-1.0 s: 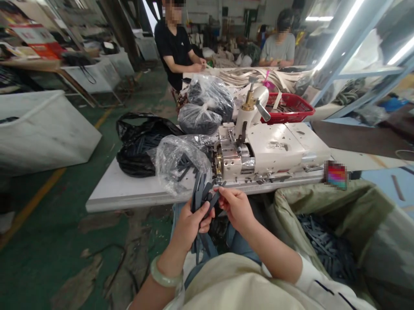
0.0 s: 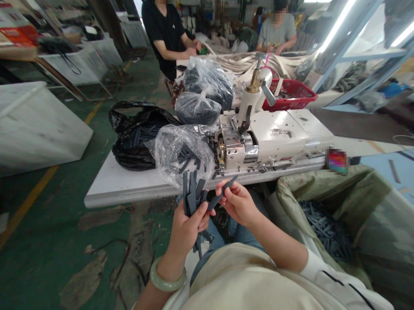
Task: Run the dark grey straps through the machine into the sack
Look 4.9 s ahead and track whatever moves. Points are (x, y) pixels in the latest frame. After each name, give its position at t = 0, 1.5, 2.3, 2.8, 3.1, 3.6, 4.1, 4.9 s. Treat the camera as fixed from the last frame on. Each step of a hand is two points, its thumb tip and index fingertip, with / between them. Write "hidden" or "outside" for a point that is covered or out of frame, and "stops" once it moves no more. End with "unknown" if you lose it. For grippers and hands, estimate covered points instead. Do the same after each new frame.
bundle of dark grey straps: (193, 205) (193, 201) (211, 205) (204, 196) (200, 193) (202, 189) (190, 195) (220, 195)
dark grey strap: hidden hidden (224, 194) (230, 191) (224, 215) (221, 195) (244, 147) hidden
left hand: (209, 203)/(205, 195) (208, 197)/(204, 189) (226, 206)/(223, 204) (215, 190)/(216, 189) (214, 189)/(211, 185) (211, 184)/(210, 181) (205, 186)/(202, 185) (233, 195)/(233, 195)

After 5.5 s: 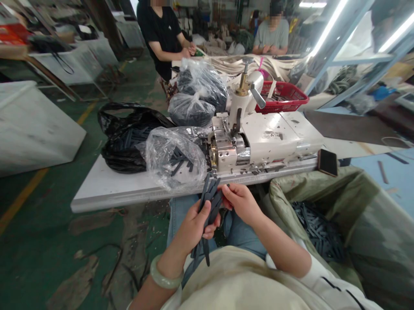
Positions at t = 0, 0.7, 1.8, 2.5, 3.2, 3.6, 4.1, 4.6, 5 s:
bundle of dark grey straps: (208, 209) (189, 206) (181, 206) (196, 204) (197, 214) (199, 207) (199, 205) (197, 204) (205, 207)
dark grey strap: (217, 200) (232, 190) (233, 147) hidden hidden hidden hidden hidden hidden
dark grey strap: hidden hidden hidden hidden (221, 191) (220, 195) (221, 193) (221, 192) (218, 176)
left hand: (211, 201)/(217, 209) (196, 194)/(203, 195) (188, 193)/(195, 194) (203, 194)/(212, 197) (205, 203)/(212, 205) (212, 199)/(213, 200) (212, 201)/(207, 196) (208, 198)/(208, 196) (215, 202)/(215, 201)
right hand: (223, 186)/(222, 199) (237, 194)/(237, 186) (231, 149)/(232, 153) (312, 186)/(317, 187) (234, 175)/(230, 182) (231, 183)/(228, 185) (225, 192)/(221, 189) (226, 186)/(221, 187) (208, 187)/(209, 185)

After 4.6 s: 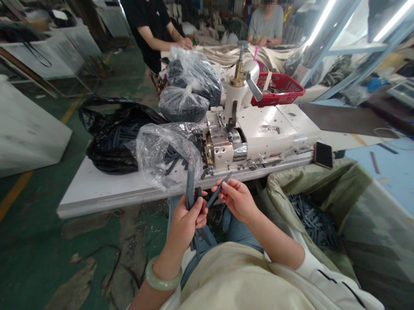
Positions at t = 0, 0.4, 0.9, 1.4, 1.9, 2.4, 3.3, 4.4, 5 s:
bundle of dark grey straps: (193, 205) (201, 208) (197, 213) (183, 201) (182, 203) (183, 203) (179, 201) (207, 206) (199, 217)
dark grey strap: (218, 190) (214, 174) (213, 187) (206, 205) (211, 208) (208, 207) (230, 152) hidden hidden
left hand: (205, 198)/(204, 195) (212, 202)/(212, 200) (200, 197)/(206, 202) (197, 196)/(196, 195) (196, 193)/(190, 198) (198, 193)/(191, 195) (192, 191)/(191, 193) (219, 199)/(219, 202) (210, 202)/(211, 205)
right hand: (223, 184)/(218, 185) (204, 187)/(205, 184) (201, 196)/(212, 202) (205, 202)/(200, 212) (210, 199)/(197, 213) (209, 208)/(205, 209) (229, 153)/(228, 163) unknown

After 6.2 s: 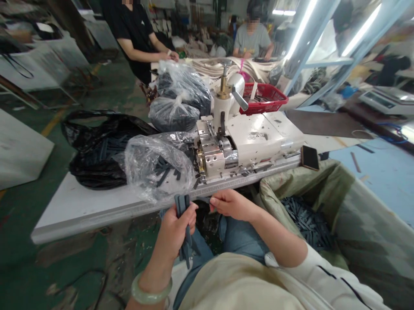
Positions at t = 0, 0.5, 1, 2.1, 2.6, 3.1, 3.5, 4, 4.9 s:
bundle of dark grey straps: (184, 220) (168, 222) (180, 223) (191, 233) (189, 233) (191, 230) (181, 225) (191, 224) (191, 229)
dark grey strap: (206, 201) (222, 151) (297, 173) hidden hidden hidden hidden hidden hidden
dark grey strap: hidden hidden hidden (206, 214) (214, 204) (213, 197) (216, 188) (210, 190) (213, 193)
left hand: (196, 203)/(193, 208) (181, 203)/(181, 208) (192, 206)/(194, 206) (203, 212)/(204, 211) (204, 217)/(201, 217) (208, 215)/(204, 219) (199, 211)/(200, 213) (205, 209)/(202, 217) (206, 213)/(205, 217)
right hand: (212, 194)/(213, 206) (222, 149)/(225, 157) (298, 179)/(290, 186) (214, 197)/(211, 206) (225, 185)/(219, 193) (208, 199)/(215, 206) (214, 183)/(209, 192) (211, 185)/(205, 190) (207, 192)/(213, 200)

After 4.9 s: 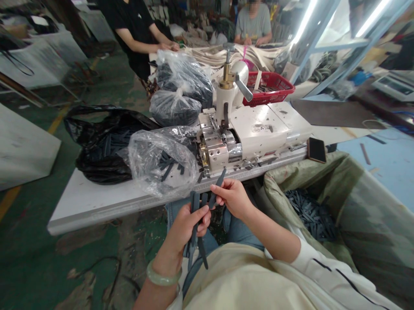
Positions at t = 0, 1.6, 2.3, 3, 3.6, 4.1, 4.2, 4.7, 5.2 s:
bundle of dark grey straps: (197, 222) (191, 218) (186, 236) (189, 224) (192, 224) (180, 220) (178, 219) (177, 220) (194, 218)
dark grey strap: hidden hidden (219, 199) (219, 206) (216, 211) (226, 156) (226, 149) (230, 146) hidden
left hand: (211, 207)/(210, 211) (205, 203)/(207, 204) (205, 219)/(209, 214) (207, 207)/(203, 210) (209, 206)/(209, 209) (196, 201)/(197, 206) (194, 201)/(195, 205) (192, 202)/(194, 206) (211, 204)/(212, 208)

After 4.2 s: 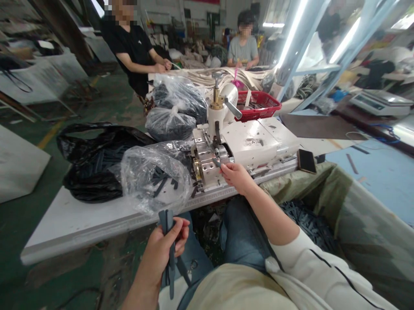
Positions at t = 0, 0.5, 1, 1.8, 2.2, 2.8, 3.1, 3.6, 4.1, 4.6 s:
bundle of dark grey straps: (169, 241) (167, 242) (186, 239) (184, 254) (180, 249) (178, 244) (178, 244) (184, 243) (179, 245) (177, 247)
dark grey strap: hidden hidden hidden (207, 227) (207, 227) (211, 220) (212, 220) (213, 222) (211, 219) (211, 219)
left hand: (186, 221)/(188, 224) (184, 221)/(186, 225) (204, 223)/(205, 227) (196, 223)/(201, 232) (194, 225)/(198, 226) (194, 222)/(195, 222) (194, 222)/(194, 220) (199, 222)/(198, 221) (194, 225)/(197, 220) (194, 229)/(196, 218)
right hand: (218, 164)/(222, 173) (224, 156)/(226, 165) (296, 202)/(305, 199) (219, 207)/(220, 212) (225, 225)/(222, 222) (227, 222)/(228, 195) (227, 222)/(230, 194) (228, 224)/(227, 212) stops

